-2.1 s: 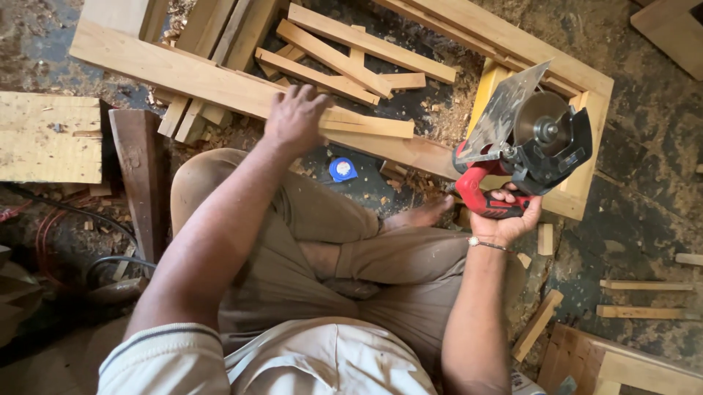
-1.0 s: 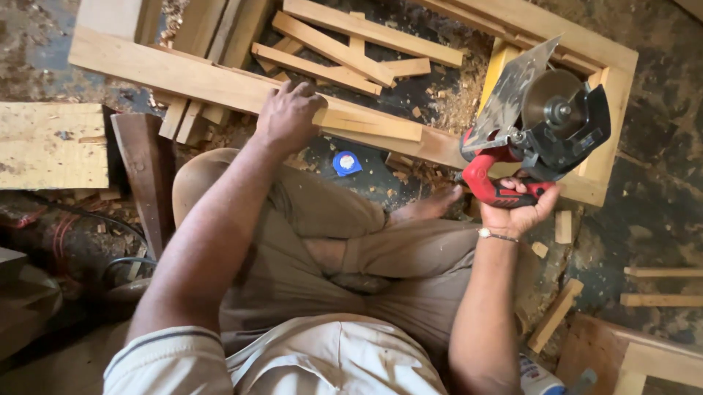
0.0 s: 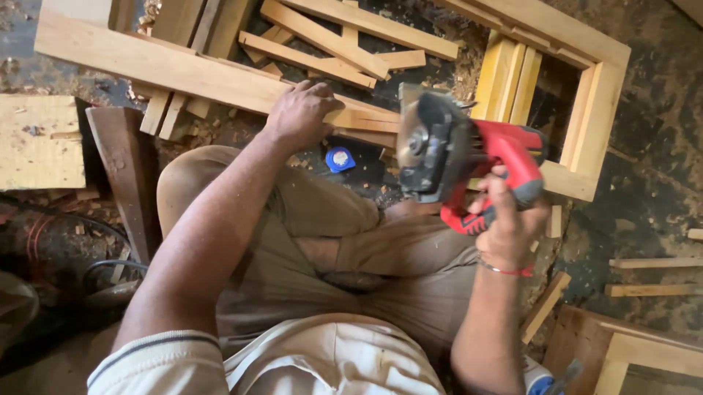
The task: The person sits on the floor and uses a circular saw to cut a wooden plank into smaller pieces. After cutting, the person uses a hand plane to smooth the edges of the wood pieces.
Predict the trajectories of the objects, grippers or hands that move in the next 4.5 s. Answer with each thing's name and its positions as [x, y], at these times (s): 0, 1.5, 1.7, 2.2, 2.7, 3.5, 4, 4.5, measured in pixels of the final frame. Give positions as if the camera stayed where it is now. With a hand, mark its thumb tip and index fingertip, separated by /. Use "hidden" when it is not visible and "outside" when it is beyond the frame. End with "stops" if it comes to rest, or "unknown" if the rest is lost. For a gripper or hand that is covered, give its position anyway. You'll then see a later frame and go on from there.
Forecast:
red circular saw: [467, 154] [426, 150] [426, 149] [426, 147] [427, 144] [426, 137] [428, 157] [429, 151]
left hand: [333, 132]/[343, 104] [343, 129]/[347, 110] [343, 129]/[348, 110] [346, 130]/[349, 110] [346, 132]/[346, 116] [344, 130]/[345, 118] [343, 130]/[351, 111] [343, 130]/[351, 111]
right hand: [499, 183]/[504, 169] [442, 182]/[444, 182] [441, 181]/[444, 182] [442, 178]/[446, 179] [444, 173]/[448, 173] [446, 164]/[449, 164] [449, 187]/[452, 179] [451, 180]/[455, 174]

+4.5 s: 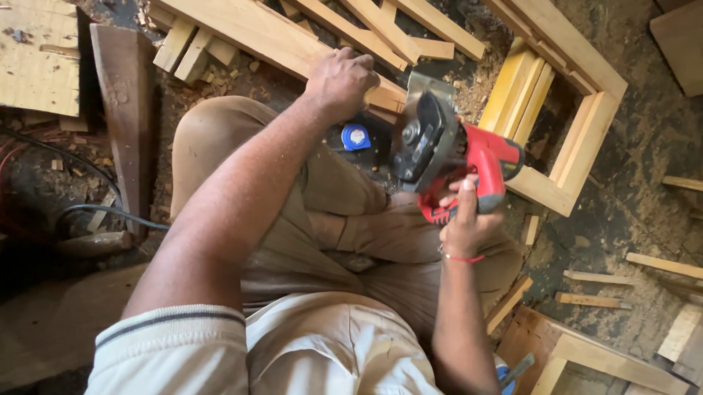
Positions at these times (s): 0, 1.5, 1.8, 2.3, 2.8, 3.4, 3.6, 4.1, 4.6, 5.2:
red circular saw: [453, 148] [457, 157] [458, 153] [459, 148] [459, 146] [462, 144] [464, 143] [462, 154] [513, 166] [519, 172]
light wooden strip with saw notches: [386, 95] [392, 97] [392, 97] [393, 98] [392, 99] [393, 101] [395, 103] [392, 99] [401, 109] [398, 146]
left hand: [362, 105]/[374, 87] [361, 106]/[376, 86] [364, 107]/[377, 86] [365, 107]/[379, 84] [362, 104]/[379, 84] [364, 110]/[380, 86] [365, 110]/[380, 88] [361, 105]/[377, 88] [361, 149]/[347, 110] [377, 195]/[364, 173]
right hand: [469, 181]/[471, 176] [478, 193]/[480, 188] [476, 188]/[479, 185] [481, 182]/[483, 175] [482, 179]/[483, 174] [485, 176]/[486, 171] [486, 174]/[487, 169] [478, 183]/[483, 175] [540, 195]/[541, 184] [558, 193]/[558, 178]

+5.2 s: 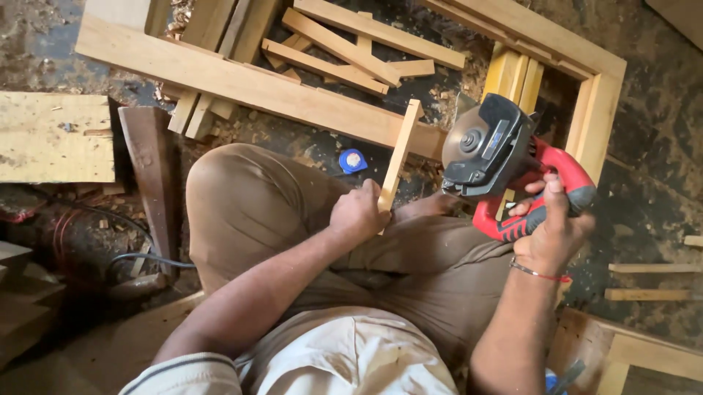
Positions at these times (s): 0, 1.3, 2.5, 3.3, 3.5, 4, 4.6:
red circular saw: [511, 165] [428, 158] [419, 159] [417, 159] [417, 159] [418, 159] [446, 158]
left hand: [386, 212]/[371, 194] [385, 218]/[387, 215] [385, 220]/[385, 213] [386, 221]/[386, 215] stops
right hand: [554, 179]/[554, 163] [481, 174]/[484, 163] [469, 185]/[469, 187] [466, 186]/[466, 182] [466, 187]/[466, 187] [463, 189]/[466, 181] [501, 181]/[502, 169]

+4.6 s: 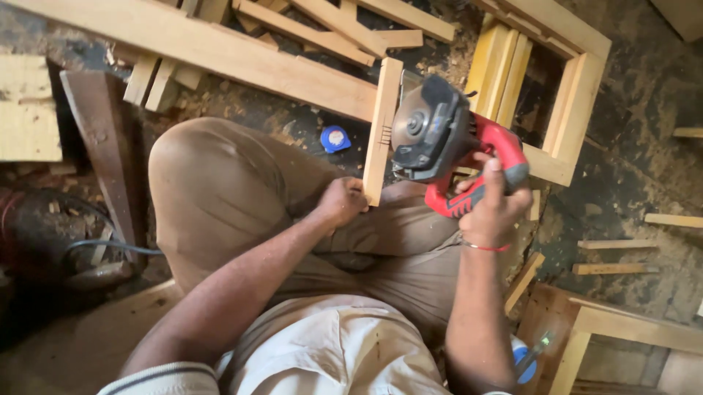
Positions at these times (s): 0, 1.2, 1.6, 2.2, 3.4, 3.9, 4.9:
red circular saw: [453, 140] [566, 228] [571, 255] [569, 249] hidden [537, 234] [537, 234]
light wooden strip with saw notches: [381, 132] [345, 110] [364, 123] [335, 91] outside outside outside
left hand: [369, 200]/[372, 198] [344, 186]/[327, 166] [357, 193]/[342, 170] [345, 179]/[331, 157] [143, 46]/[134, 34] [26, 36]/[36, 42] [73, 18]/[88, 24]
right hand: [495, 165]/[496, 152] [570, 261]/[560, 255] [538, 214]/[524, 213] [555, 259]/[541, 257] [298, 146]/[289, 125] [310, 110]/[300, 66] [311, 106]/[317, 42]

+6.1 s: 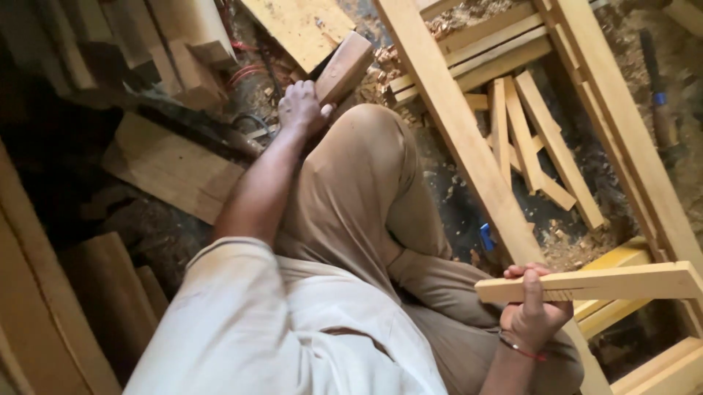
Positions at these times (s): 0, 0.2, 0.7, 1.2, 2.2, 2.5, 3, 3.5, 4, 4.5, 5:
light wooden strip with saw notches: [588, 285] [577, 277] [523, 337] [597, 338] outside outside outside outside [669, 382] [621, 376] [579, 370]
dark tapered wooden mallet: [335, 79] [342, 54] [581, 306] [558, 324] [665, 382] [681, 367] [680, 382] [687, 394] [635, 357] [633, 333] [623, 307]
wide cracked wooden plank: [176, 167] [176, 167] [176, 167] [193, 197] [256, 155] [334, 147] [343, 154] [363, 112] [377, 102] stops
pale yellow wooden block: [302, 24] [302, 24] [302, 24] [302, 24] [302, 24] [302, 24] [302, 24] [302, 24] [302, 24] [302, 24] outside
left hand: [333, 108]/[312, 90] [339, 91]/[314, 67] [538, 325]/[559, 267] [204, 240]/[251, 201] [264, 199]/[296, 121] [356, 153]/[328, 75] [362, 148]/[320, 100] [377, 76]/[322, 58] [323, 110]/[326, 101] [336, 75]/[336, 59] [305, 13]/[306, 14]
right hand: [530, 273]/[537, 271] [521, 271]/[540, 266] [586, 294]/[574, 248] [580, 345]/[546, 299] outside/[635, 344] [700, 389]/[656, 332] [701, 394]/[663, 338] outside/[681, 357] outside/[632, 329] [648, 367]/[613, 319] [647, 347]/[610, 307]

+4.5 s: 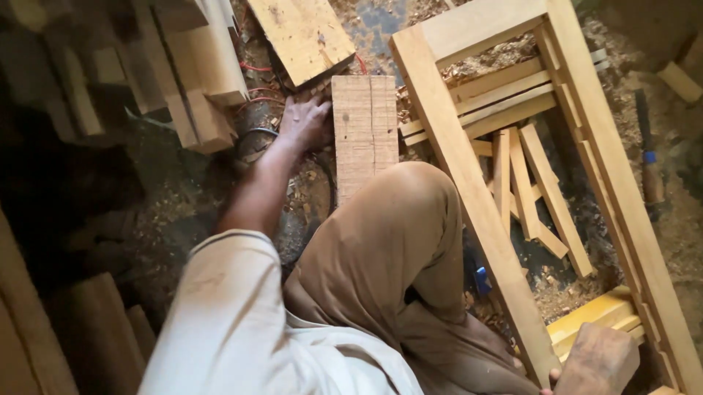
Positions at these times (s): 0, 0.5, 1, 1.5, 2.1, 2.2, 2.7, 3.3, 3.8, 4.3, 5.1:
light wooden strip with saw notches: outside outside outside outside outside outside outside [546, 284] [532, 255] [537, 281] [537, 253]
dark tapered wooden mallet: [596, 368] [587, 343] [592, 350] [600, 392] outside outside outside [498, 282] [490, 265] [496, 278] [496, 250]
wide cracked wooden plank: [365, 140] [365, 140] [365, 140] [365, 140] [351, 153] [349, 141] [334, 108] [347, 101] [329, 136] [356, 108] [362, 114]
black power cable: [264, 132] [264, 132] [280, 128] [250, 167] [253, 161] stops
pale yellow wooden block: [300, 35] [286, 35] [288, 43] [291, 52] stops
left hand: [327, 124]/[328, 110] [301, 70]/[302, 70] [312, 156]/[323, 141] [289, 202]/[281, 176] [357, 251]/[372, 226] [358, 227]/[377, 207] [365, 163]/[355, 108] [396, 164]/[326, 114] [366, 196]/[326, 146] [378, 193]/[334, 141] [405, 179]/[352, 136]
right hand: outside/[579, 355] [610, 380]/[576, 343] [605, 375]/[564, 333] outside/[568, 363] outside outside outside [526, 302]/[481, 258] [513, 277]/[467, 242] [522, 300]/[484, 251] [517, 268]/[484, 231]

